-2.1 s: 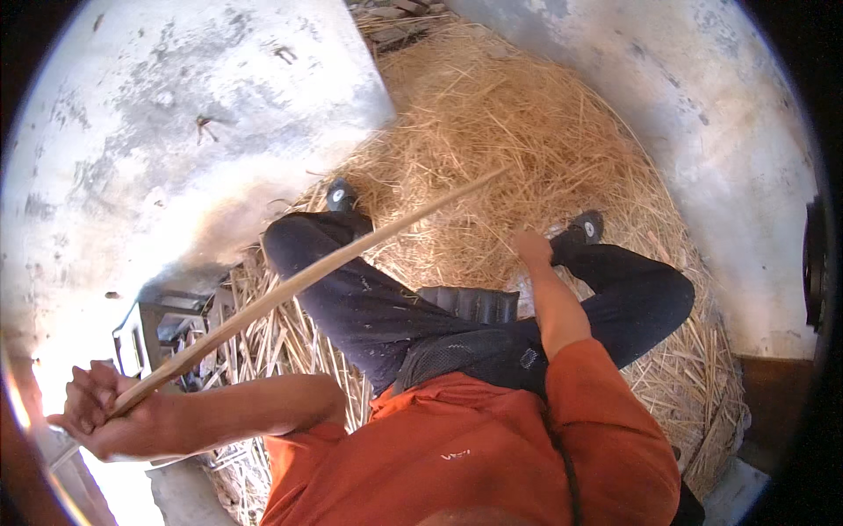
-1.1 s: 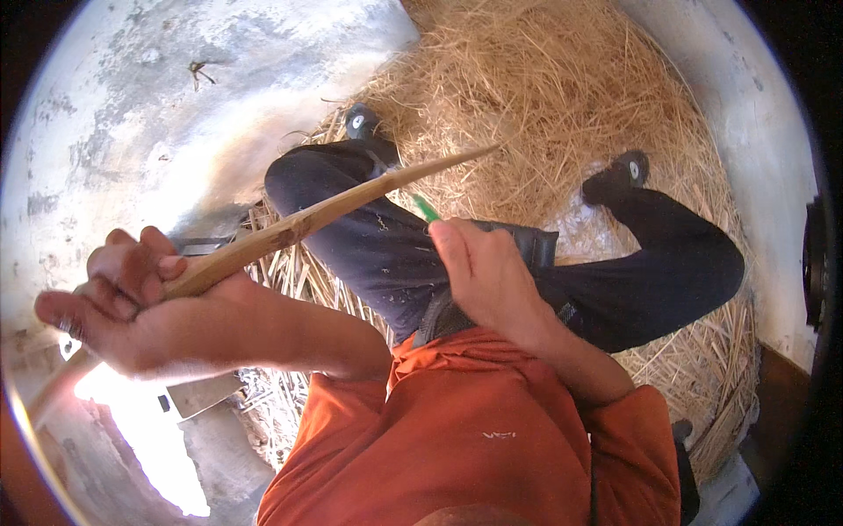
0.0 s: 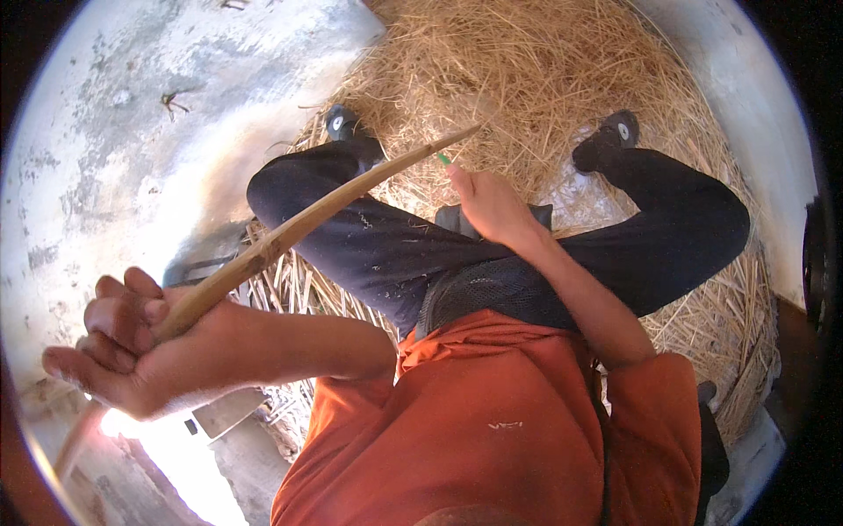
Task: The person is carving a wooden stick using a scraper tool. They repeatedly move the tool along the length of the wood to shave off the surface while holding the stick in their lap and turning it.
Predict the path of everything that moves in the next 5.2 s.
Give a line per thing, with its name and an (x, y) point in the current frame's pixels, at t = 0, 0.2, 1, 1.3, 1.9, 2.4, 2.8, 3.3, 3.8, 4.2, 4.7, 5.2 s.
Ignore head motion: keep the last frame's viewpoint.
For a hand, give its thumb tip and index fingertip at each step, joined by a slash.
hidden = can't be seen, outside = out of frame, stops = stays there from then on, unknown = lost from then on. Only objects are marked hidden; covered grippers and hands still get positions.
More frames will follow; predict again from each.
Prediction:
long bamboo stick: (258, 255) (263, 251) (239, 241) (240, 259) (260, 272) (249, 268) (267, 270) (253, 278) (243, 276) (251, 294) (261, 302) (263, 299)
green-handled scraper knife: (444, 160) (432, 170) (394, 186) (391, 200) (393, 220) (406, 200) (401, 210) (424, 188) (443, 165) (386, 232) (397, 227) (408, 205)
left hand: (71, 366)/(62, 333) (69, 362)/(68, 340) (42, 346)/(99, 328) (50, 379)/(123, 361) (77, 413)/(150, 389) (76, 400)/(147, 379) (85, 419)/(153, 387) (89, 429)/(150, 379) (130, 482)/(145, 379) (150, 503)/(164, 400) (156, 513)/(172, 416) (164, 508)/(177, 414)
right hand: (449, 173)/(468, 203) (450, 174)/(467, 206) (420, 196)/(431, 213) (405, 221)/(415, 239) (424, 230)/(436, 249) (422, 220)/(434, 240) (426, 217)/(441, 235) (446, 192)/(462, 214) (466, 179)/(473, 208) (401, 236)/(423, 267) (413, 231)/(439, 264) (428, 213)/(455, 239)

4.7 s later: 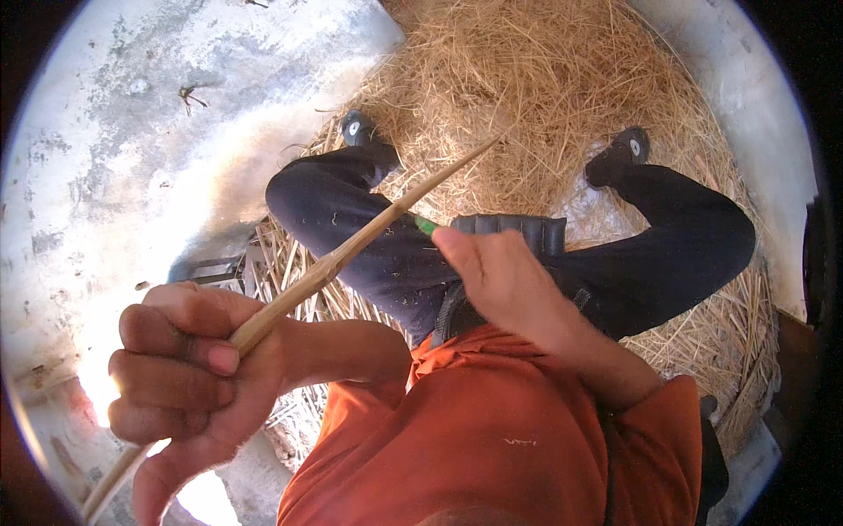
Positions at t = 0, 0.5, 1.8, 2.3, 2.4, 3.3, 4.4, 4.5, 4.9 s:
long bamboo stick: (298, 292) (299, 289) (291, 280) (279, 262) (279, 256) (266, 238) (260, 231) (260, 243) (285, 280)
green-handled scraper knife: (427, 226) (436, 206) (502, 168) (522, 154) (509, 138) (520, 153) (494, 147) (486, 128) (428, 216)
left hand: (168, 518)/(193, 412) (175, 513)/(198, 410) (133, 483)/(167, 379) (112, 460)/(164, 368) (99, 445)/(157, 357) (64, 400)/(137, 335) (62, 375)/(136, 319) (75, 394)/(149, 338) (110, 470)/(183, 389)
right hand: (445, 230)/(464, 265) (457, 213)/(479, 241) (502, 167)/(515, 177) (527, 166)/(531, 164) (513, 151)/(521, 162) (507, 156)/(521, 163) (494, 137)/(500, 154) (486, 136)/(492, 157) (439, 242)/(443, 233)

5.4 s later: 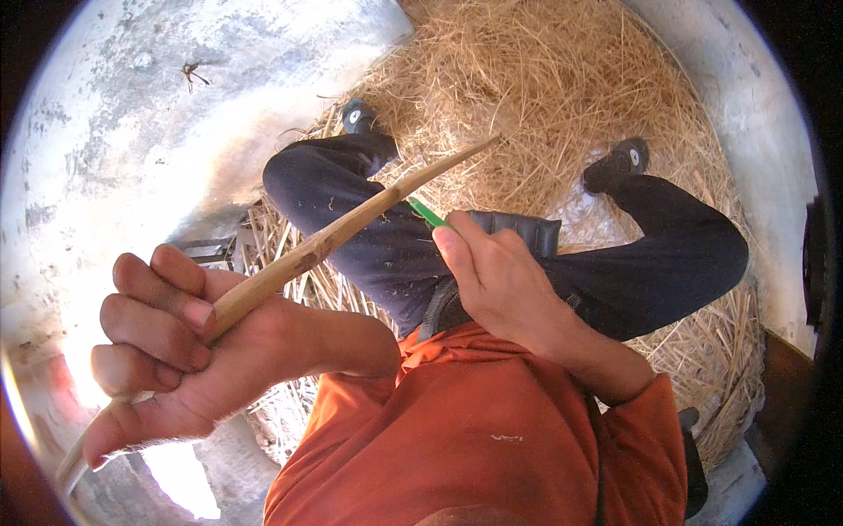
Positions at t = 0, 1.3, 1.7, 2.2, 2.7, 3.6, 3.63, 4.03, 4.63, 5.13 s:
long bamboo stick: (287, 267) (299, 281) (294, 273) (294, 282) (295, 235) (311, 287) (312, 281) (299, 277) (285, 254) (286, 237)
green-handled scraper knife: (425, 213) (437, 221) (476, 185) (416, 243) (459, 215) (438, 219) (423, 229) (429, 218) (403, 218) (445, 184)
left hand: (116, 464)/(174, 384) (151, 491)/(189, 396) (145, 490)/(185, 391) (159, 500)/(179, 398) (161, 489)/(184, 361) (172, 500)/(204, 405) (174, 500)/(205, 405) (134, 456)/(198, 399) (106, 340)/(176, 359) (93, 326)/(164, 347)
right hand: (441, 237)/(457, 246) (460, 240)/(475, 246) (479, 211)/(490, 221) (448, 257)/(467, 267) (481, 236)/(492, 252) (453, 231)/(461, 238) (444, 240)/(452, 246) (439, 232)/(454, 238) (430, 229)/(449, 239) (442, 206)/(455, 214)

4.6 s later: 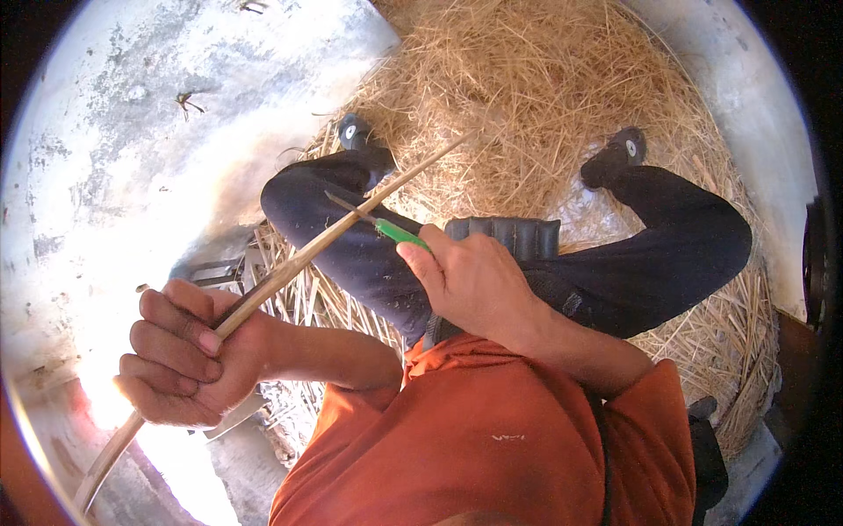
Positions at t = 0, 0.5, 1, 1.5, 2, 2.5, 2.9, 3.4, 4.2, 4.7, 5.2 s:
long bamboo stick: (277, 279) (276, 262) (272, 276) (276, 256) (281, 286) (289, 285) (285, 286) (266, 273) (279, 280) (279, 285) (275, 285)
green-handled scraper knife: (395, 233) (435, 196) (401, 208) (422, 190) (422, 237) (404, 243) (432, 224) (385, 234) (441, 206) (424, 215) (439, 205)
left hand: (119, 363)/(183, 377) (108, 350)/(172, 367) (103, 359)/(175, 375) (95, 340)/(164, 357) (123, 376)/(190, 391) (122, 378)/(196, 396) (120, 371)/(195, 393) (107, 353)/(157, 357) (137, 364)/(109, 361) (105, 374)/(194, 388) (110, 377)/(193, 384)
right hand: (421, 242)/(443, 249) (433, 218)/(448, 224) (425, 219)/(444, 226) (442, 197)/(457, 207) (433, 271)/(446, 248) (417, 271)/(443, 260) (437, 243)/(455, 237) (400, 260)/(420, 252) (438, 232)/(455, 228) (433, 236)/(453, 231) (440, 224)/(462, 214)

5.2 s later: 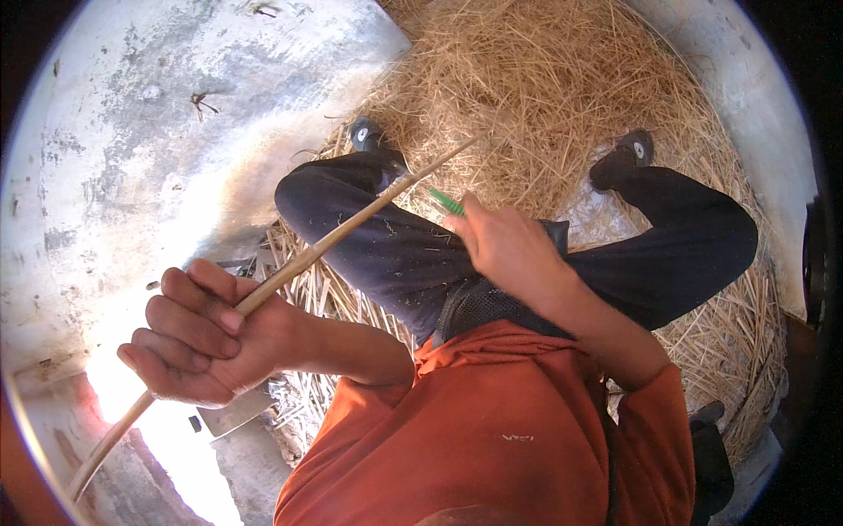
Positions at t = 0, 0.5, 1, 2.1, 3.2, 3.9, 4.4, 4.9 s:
long bamboo stick: (288, 271) (291, 264) (288, 255) (286, 247) (308, 259) (308, 246) (312, 258) (294, 268)
green-handled scraper knife: (447, 203) (407, 223) (470, 178) (412, 220) (465, 186) (401, 219) (446, 192) (444, 201)
left hand: (123, 353)/(204, 363) (156, 332)/(116, 323) (140, 325)/(134, 315) (127, 398)/(190, 347) (158, 439)/(213, 374) (155, 400)/(213, 356) (168, 431)/(225, 359) (171, 434)/(236, 369)
right hand: (448, 221)/(470, 211) (424, 239)/(442, 233) (468, 199)/(481, 200) (422, 240)/(443, 236) (464, 206)/(482, 209) (424, 243)/(448, 250) (447, 216)/(465, 228) (450, 222)/(461, 228)

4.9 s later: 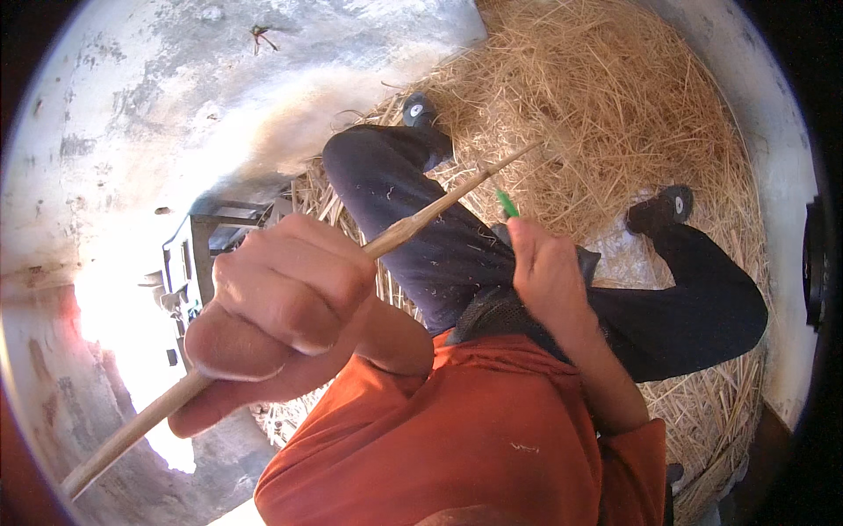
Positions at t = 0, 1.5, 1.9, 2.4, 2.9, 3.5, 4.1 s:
long bamboo stick: (377, 246) (357, 203) (338, 204) (358, 221) (353, 222) (361, 215) (363, 214)
green-handled scraper knife: (507, 205) (574, 180) (486, 156) (461, 205) (493, 186) (508, 185) (533, 179)
left hand: (179, 418)/(279, 352) (144, 349)/(224, 270) (135, 348)/(219, 271) (161, 386)/(239, 300) (161, 383)/(238, 300) (160, 378)/(238, 297) (161, 377)/(232, 293)
right hand: (510, 229)/(515, 236) (569, 187)/(571, 191) (506, 181)/(509, 199) (484, 224)/(496, 240) (496, 208)/(507, 229) (513, 202)/(526, 224) (533, 192)/(542, 213)

